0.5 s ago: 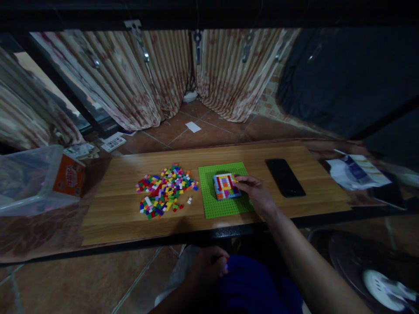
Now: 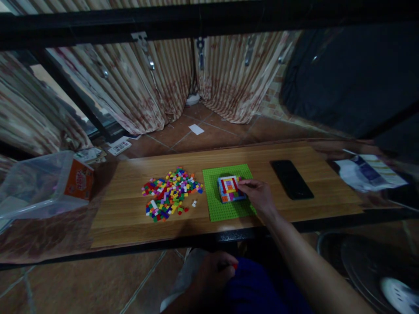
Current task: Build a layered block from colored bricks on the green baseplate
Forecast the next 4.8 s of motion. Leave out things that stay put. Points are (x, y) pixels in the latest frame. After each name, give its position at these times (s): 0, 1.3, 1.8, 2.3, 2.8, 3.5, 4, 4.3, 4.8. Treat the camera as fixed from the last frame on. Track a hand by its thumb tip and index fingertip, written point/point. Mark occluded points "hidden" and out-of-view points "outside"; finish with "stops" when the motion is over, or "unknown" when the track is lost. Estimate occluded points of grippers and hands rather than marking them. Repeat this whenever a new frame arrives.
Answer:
small purple brick: hidden hidden (190, 224) (220, 214) (241, 189) stops
left hand: (233, 273)/(239, 270) (192, 237)/(189, 228) (192, 228)/(190, 220) (198, 225)/(196, 215) (189, 216)/(193, 210) (189, 217)/(194, 211) (189, 217)/(194, 212) (189, 217)/(195, 212) (189, 220)/(196, 215)
right hand: (237, 184)/(238, 185) (199, 209)/(197, 212) (194, 228)/(190, 224) (223, 216)/(219, 212) (243, 192)/(241, 189) (242, 190)/(242, 184) (239, 183)/(241, 181) (239, 184)/(240, 181) (241, 189)/(239, 185)

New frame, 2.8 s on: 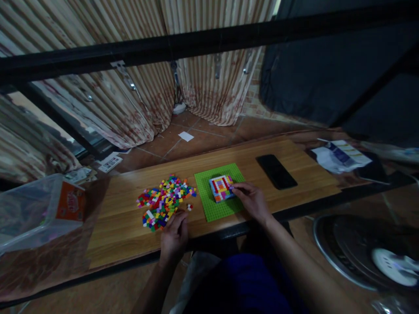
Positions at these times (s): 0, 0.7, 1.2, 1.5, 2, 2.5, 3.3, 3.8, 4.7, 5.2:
right hand: (233, 189)/(231, 187) (232, 188)/(232, 182) (229, 182)/(231, 180) (229, 183)/(230, 180) (230, 187)/(229, 184) (195, 208)/(191, 210) (240, 187)/(239, 187) (234, 187)/(235, 186) stops

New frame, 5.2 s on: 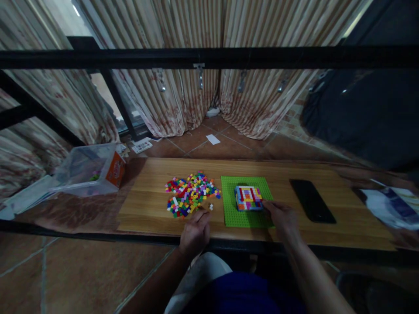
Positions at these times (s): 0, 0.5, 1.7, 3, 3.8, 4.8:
long white brick: (175, 201) (175, 201) (176, 199) (209, 200) (236, 211) (255, 209)
left hand: (206, 221)/(213, 216) (206, 226)/(214, 224) (178, 205)/(177, 193) (205, 200)/(207, 198) (205, 196)/(205, 191) (202, 203)/(204, 196)
right hand: (263, 201)/(261, 202) (219, 211)/(214, 209) (206, 206)/(201, 206) (210, 203)/(207, 202) (237, 216)/(235, 208) (262, 212)/(257, 208)

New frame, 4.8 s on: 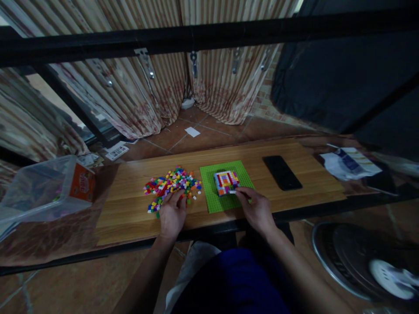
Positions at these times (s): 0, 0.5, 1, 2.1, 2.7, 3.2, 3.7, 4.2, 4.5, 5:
long white brick: (232, 192) (221, 187) (218, 187) (217, 186) (217, 184) (219, 187) stops
left hand: (183, 198)/(184, 191) (184, 199)/(188, 187) (215, 205)/(220, 189) (219, 203)/(223, 191) (221, 207)/(222, 190) (220, 210)/(221, 193) (221, 214)/(222, 195) (189, 204)/(193, 195) (190, 203)/(194, 198) (197, 200)/(199, 198)
right hand: (238, 193)/(235, 191) (227, 187)/(225, 186) (222, 192)/(223, 192) (219, 201)/(218, 186) (223, 201)/(218, 186) (222, 205)/(220, 187) (224, 205)/(220, 187) (202, 200)/(198, 198) (201, 196)/(198, 196) (231, 189)/(223, 187)

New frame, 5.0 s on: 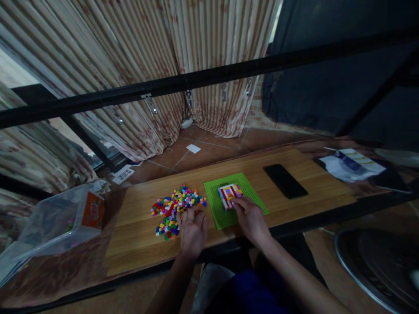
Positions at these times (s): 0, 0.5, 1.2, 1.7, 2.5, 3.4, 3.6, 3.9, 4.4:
small white brick: hidden hidden hidden hidden hidden hidden (227, 218) (231, 202) (230, 203)
left hand: (204, 218)/(206, 215) (204, 218)/(206, 214) (203, 218)/(206, 215) (203, 218)/(206, 214) (202, 219)/(206, 215) (224, 229)/(218, 219) (223, 225)/(219, 217) (225, 222)/(222, 205) (226, 223)/(224, 204)
right hand: (236, 203)/(228, 202) (231, 202)/(226, 201) (231, 200)/(230, 198) (232, 200)/(233, 197) (231, 199)/(232, 199) (223, 233)/(214, 228) (232, 221)/(226, 218) (234, 202)/(233, 202) (231, 202)/(230, 202)

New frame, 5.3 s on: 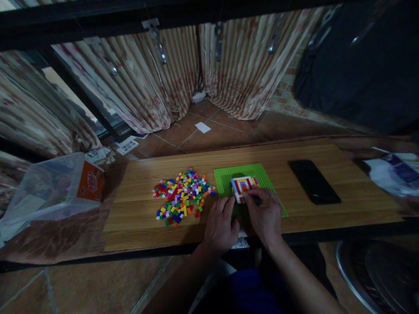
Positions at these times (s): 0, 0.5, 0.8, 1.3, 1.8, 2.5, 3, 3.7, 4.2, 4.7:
left hand: (236, 219)/(236, 197) (237, 219)/(236, 199) (198, 229)/(196, 212) (175, 226)/(157, 211) (189, 218)/(175, 200) (171, 195)/(172, 194) (167, 196)/(168, 194) (203, 214)/(209, 215) (192, 216)/(196, 216) (205, 219)/(208, 216)
right hand: (247, 193)/(247, 194) (246, 194)/(247, 195) (238, 210)/(238, 207) (184, 224)/(181, 218) (198, 208)/(195, 205) (207, 219)/(201, 218) (221, 220)/(213, 219) (209, 208)/(204, 211) (208, 200)/(205, 205) (213, 222)/(206, 217)

